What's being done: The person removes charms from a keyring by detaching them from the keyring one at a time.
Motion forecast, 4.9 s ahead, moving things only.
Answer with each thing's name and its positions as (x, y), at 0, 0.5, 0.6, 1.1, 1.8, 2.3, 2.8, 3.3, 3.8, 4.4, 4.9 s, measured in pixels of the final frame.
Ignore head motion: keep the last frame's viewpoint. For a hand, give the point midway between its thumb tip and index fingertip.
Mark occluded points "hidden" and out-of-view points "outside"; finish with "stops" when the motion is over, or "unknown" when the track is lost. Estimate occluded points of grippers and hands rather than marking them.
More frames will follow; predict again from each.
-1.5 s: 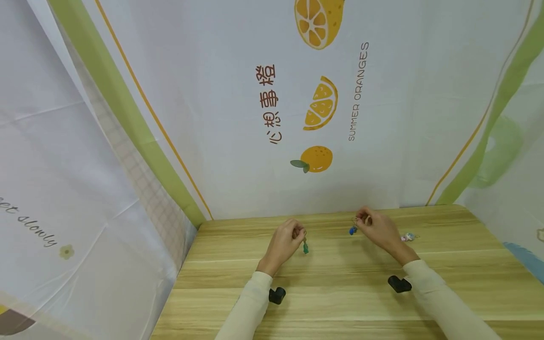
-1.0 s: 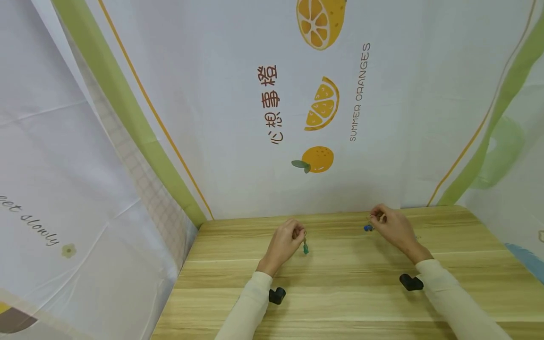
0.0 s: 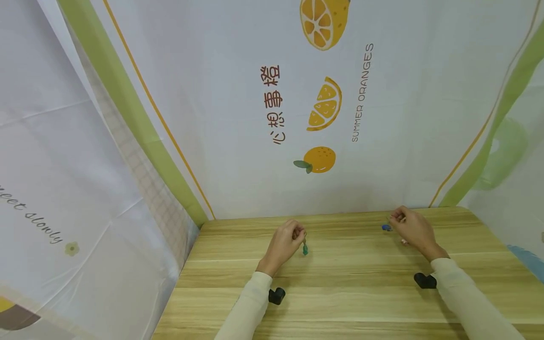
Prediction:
blue charm: (386, 228) (392, 230) (393, 231) (396, 230) (400, 230) stops
right hand: (387, 218) (394, 222) (395, 222) (402, 222) (408, 223) (412, 226) (418, 230) (421, 233) (420, 232) (392, 223) (353, 224)

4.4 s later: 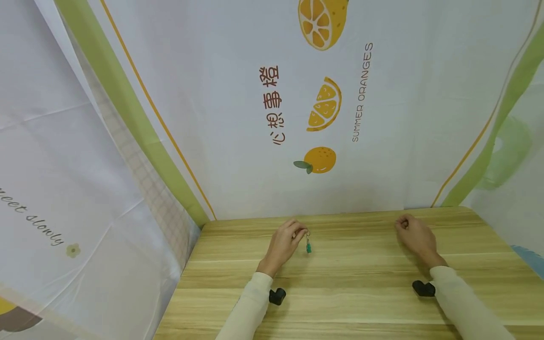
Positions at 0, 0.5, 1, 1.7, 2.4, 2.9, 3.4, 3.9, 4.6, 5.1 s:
metal keyring: (307, 232) (310, 232) (312, 233) (314, 233) stops
green charm: (309, 248) (311, 248) (314, 249) (315, 251) (315, 251) (319, 248) stops
right hand: (393, 224) (354, 225) (325, 235) (310, 238) (310, 239) (313, 237) (315, 235) stops

